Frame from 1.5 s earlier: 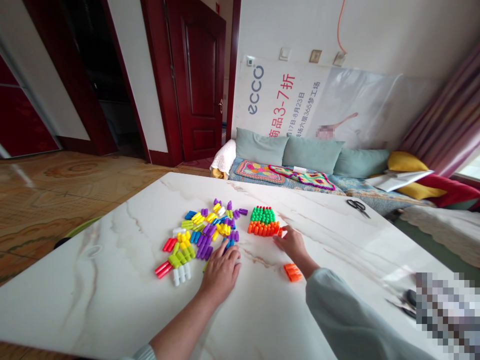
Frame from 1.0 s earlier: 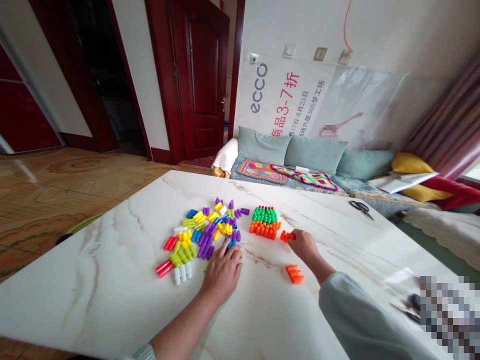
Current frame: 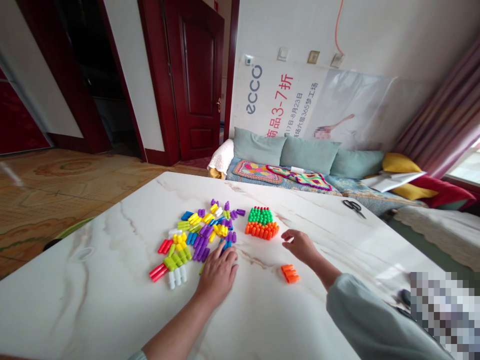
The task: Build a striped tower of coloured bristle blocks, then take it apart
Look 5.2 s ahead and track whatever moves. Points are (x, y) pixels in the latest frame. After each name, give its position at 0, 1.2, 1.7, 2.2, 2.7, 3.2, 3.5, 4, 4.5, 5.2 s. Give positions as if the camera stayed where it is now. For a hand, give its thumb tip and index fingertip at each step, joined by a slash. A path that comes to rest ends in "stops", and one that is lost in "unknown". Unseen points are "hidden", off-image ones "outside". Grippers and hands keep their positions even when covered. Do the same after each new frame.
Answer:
orange bristle block: (290, 273) (276, 236) stops
purple bristle block: hidden hidden hidden hidden hidden hidden (209, 236) (202, 233) (221, 232) (240, 236)
left hand: (235, 264)/(238, 263) (234, 265)/(238, 262) (235, 264)/(239, 262) (234, 265)/(239, 263) (228, 270)/(240, 267) (204, 242)/(211, 225) (206, 240)/(213, 228) (198, 237)/(201, 229) (219, 237)/(217, 226) (240, 238)/(240, 232)
right hand: (286, 246)/(282, 240) (279, 239)/(279, 230) (278, 238)/(284, 230) (285, 299)/(276, 273) (282, 299)/(275, 273) (282, 298)/(275, 273) (282, 299)/(275, 272) (281, 296)/(275, 273) (274, 287)/(273, 271) (274, 287)/(273, 269)

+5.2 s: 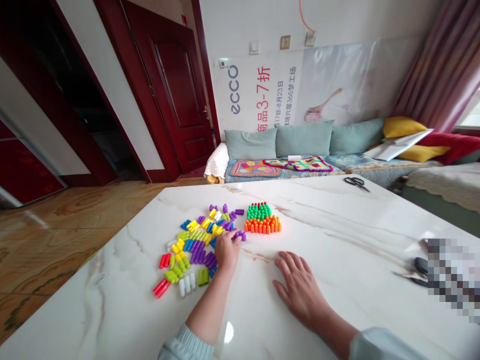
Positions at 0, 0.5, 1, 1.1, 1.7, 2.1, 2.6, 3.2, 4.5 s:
purple bristle block: (239, 236) (249, 232) stops
purple bristle block: (211, 261) (211, 261) (211, 261) (211, 261) (211, 261) (211, 256) (253, 254) (260, 267) (258, 233)
left hand: (240, 237)/(239, 232) (247, 235)/(245, 231) (248, 236)/(244, 232) (249, 236)/(244, 231) (217, 262)/(213, 246) (215, 255)/(215, 244) (251, 246)/(256, 239) (263, 260)/(260, 250) (251, 249)/(254, 247)
right hand: (278, 279)/(275, 262) (279, 279)/(275, 263) (279, 279)/(275, 263) (279, 279)/(275, 263) (278, 279)/(275, 263) (278, 278)/(275, 262) (273, 267)/(270, 257) (267, 264)/(260, 263) (266, 243)/(262, 244)

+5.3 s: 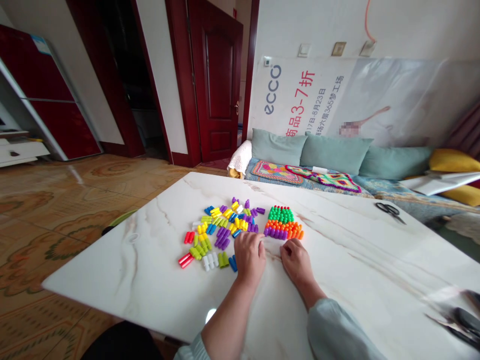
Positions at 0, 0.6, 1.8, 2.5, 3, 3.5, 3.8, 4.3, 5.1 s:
purple bristle block: (222, 242) hidden (249, 241) (272, 247) (305, 237) (295, 241) (294, 241) (292, 237) (292, 237)
purple bristle block: (223, 234) hidden (251, 234) (256, 247) (256, 249) (255, 252) (254, 251) (255, 249) (268, 247)
left hand: (258, 243)/(263, 235) (230, 235)/(227, 228) (254, 239)/(256, 232) (263, 247)/(263, 240) (260, 248)/(265, 248) (255, 250)/(264, 243) (257, 251)/(263, 244) (259, 250)/(263, 243) (264, 259)/(270, 238)
right hand: (285, 247)/(284, 254) (282, 249)/(282, 252) (276, 251)/(271, 236) (276, 249)/(272, 247) (303, 241)/(304, 241) (302, 244)/(301, 240) (299, 245)/(297, 248) (296, 246)/(291, 244) (275, 250)/(269, 245)

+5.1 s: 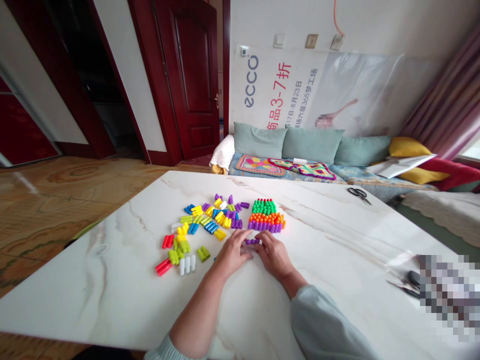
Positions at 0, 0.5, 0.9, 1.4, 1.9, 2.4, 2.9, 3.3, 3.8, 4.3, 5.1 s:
purple bristle block: (252, 241) (288, 233) stops
purple bristle block: (237, 224) (237, 224) (237, 224) (237, 224) (237, 224) (237, 224) (237, 224) (237, 224) (237, 224) (236, 224) (250, 234)
left hand: (249, 254)/(254, 232) (251, 254)/(254, 243) (251, 254)/(254, 244) (251, 254)/(255, 244) (250, 254)/(254, 244) (250, 254)/(254, 245) (250, 253)/(255, 245) (245, 241)/(250, 240) (236, 230)/(237, 214) (233, 229)/(235, 221) (232, 218)/(237, 212)
right hand: (258, 243)/(253, 239) (295, 234)/(292, 230) (295, 234)/(293, 230) (294, 232)/(292, 228) (293, 232)/(292, 229) (291, 233)/(291, 233) (294, 237)/(294, 233) (280, 257)/(280, 256) stops

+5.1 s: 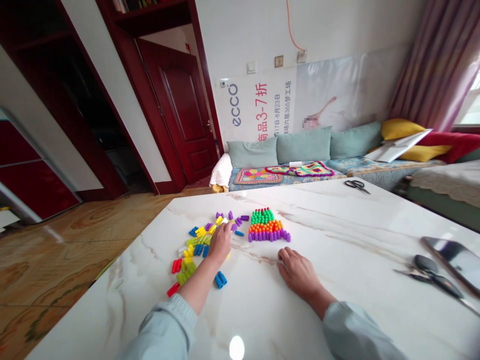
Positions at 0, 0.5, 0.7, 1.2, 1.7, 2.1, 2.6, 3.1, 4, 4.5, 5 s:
purple bristle block: (248, 245) (258, 251) (260, 253) (266, 252) (260, 245) (260, 245) (265, 242) (255, 244) (251, 242) stops
purple bristle block: hidden (251, 258) (251, 259) (247, 268) (244, 267) (245, 266) (244, 265) (245, 266) (243, 263) (235, 262) (245, 258)
yellow bristle block: hidden (255, 288) (254, 289) (249, 282) (246, 280) (247, 281) (247, 280) (247, 279) (245, 275) (257, 265) hidden
left hand: (231, 233)/(236, 226) (259, 252)/(258, 257) (260, 254)/(261, 259) (244, 246)/(248, 254) (238, 245)/(244, 251) (238, 245)/(245, 250) (237, 246)/(244, 252) (238, 245)/(245, 250) (233, 246)/(242, 248) (229, 253)/(231, 248) (233, 250)/(243, 244)
right hand: (283, 263)/(282, 262) (281, 259)/(281, 260) (272, 251)/(270, 253) (269, 246)/(267, 249) (266, 248)/(269, 254) (258, 247)/(267, 246) (261, 243)/(264, 239) (258, 245)/(262, 244) (252, 252)/(250, 251) (252, 261)/(253, 257) (245, 262)/(245, 256)

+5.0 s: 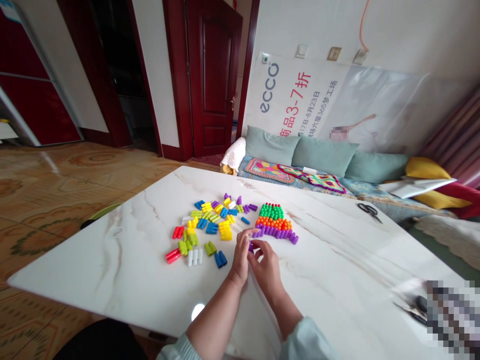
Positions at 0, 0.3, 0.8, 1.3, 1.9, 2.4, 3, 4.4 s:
purple bristle block: (252, 247) (270, 247) (273, 238) stops
purple bristle block: (253, 207) (253, 207) (253, 207) (253, 207) (253, 207) (253, 207) (252, 207) (265, 261)
purple bristle block cluster: (246, 209) (246, 209) (246, 209) (246, 209) (247, 208) (248, 208) hidden (253, 265)
left hand: (247, 237)/(255, 234) (247, 236)/(257, 232) (245, 234)/(255, 233) (248, 233)/(257, 237) (248, 215)/(252, 211) (253, 216)/(258, 204) (251, 213)/(254, 208) (218, 207)/(220, 202)
right hand: (252, 252)/(252, 246) (273, 249)/(271, 245) (278, 243)/(277, 243) (272, 248)/(268, 245) (273, 258)/(266, 249) stops

